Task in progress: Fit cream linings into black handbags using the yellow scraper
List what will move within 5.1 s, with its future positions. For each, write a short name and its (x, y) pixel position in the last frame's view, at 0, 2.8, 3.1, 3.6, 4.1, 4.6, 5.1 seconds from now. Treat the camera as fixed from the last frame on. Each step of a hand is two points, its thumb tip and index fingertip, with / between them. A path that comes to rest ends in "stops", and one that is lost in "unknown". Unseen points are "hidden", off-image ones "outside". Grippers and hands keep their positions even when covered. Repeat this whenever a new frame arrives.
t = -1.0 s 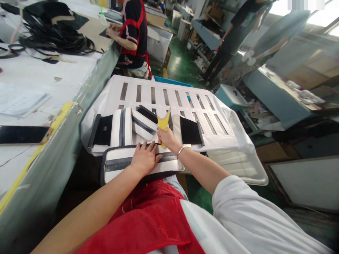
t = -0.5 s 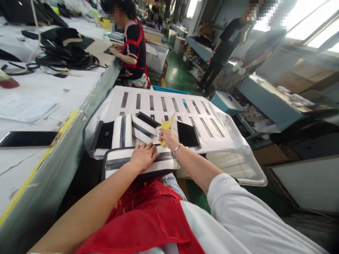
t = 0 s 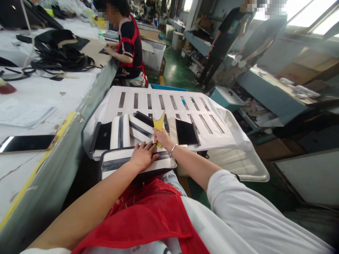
yellow scraper: (159, 126) hidden (196, 174) (183, 169) (180, 167) (177, 167) (176, 179)
black handbag piece with striped cream lining: (138, 162) (141, 156) (142, 158) (143, 158) (140, 158) (141, 155) (134, 155)
left hand: (158, 154)/(156, 145) (173, 170)/(178, 157) (172, 170)/(178, 156) (171, 169)/(177, 150) (166, 170)/(174, 151) (174, 164)/(174, 145) (186, 163)/(178, 163)

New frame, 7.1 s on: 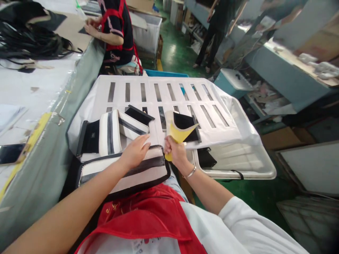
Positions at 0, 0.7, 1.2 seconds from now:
yellow scraper: (177, 135) (169, 127) (169, 128)
left hand: (150, 143)/(151, 136) (157, 150)/(162, 151) (155, 154)/(157, 149)
right hand: (167, 135)/(166, 139) (163, 126)/(162, 130) (160, 129)/(159, 132)

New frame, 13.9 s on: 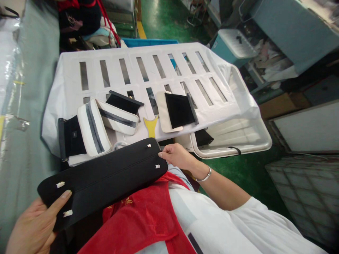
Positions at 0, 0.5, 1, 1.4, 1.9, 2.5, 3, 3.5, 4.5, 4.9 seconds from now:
black handbag piece with striped cream lining: (105, 181) (115, 174) (115, 175) (113, 175) (112, 177) (108, 178) (110, 176) (112, 173) (98, 178) (114, 173)
right hand: (159, 154)/(165, 159) (158, 154)/(165, 160) (155, 154)/(165, 158) (150, 157)/(163, 159) (150, 157)/(163, 160) (145, 161)/(161, 161) (148, 156)/(161, 159) (150, 154)/(164, 157) unknown

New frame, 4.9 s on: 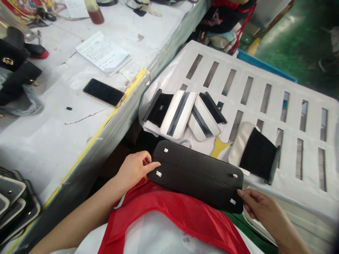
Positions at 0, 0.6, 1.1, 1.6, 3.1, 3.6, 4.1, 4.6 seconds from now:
black handbag piece with striped cream lining: (196, 176) (182, 175) (199, 179) (212, 179) (204, 184) (208, 185) (204, 186) (202, 189)
right hand: (235, 190)/(243, 203) (239, 191)/(243, 202) (245, 195)/(246, 205) (246, 196)/(247, 205) (245, 210)/(245, 226) (240, 210)/(240, 224) (248, 216)/(243, 227) (240, 218)/(242, 229)

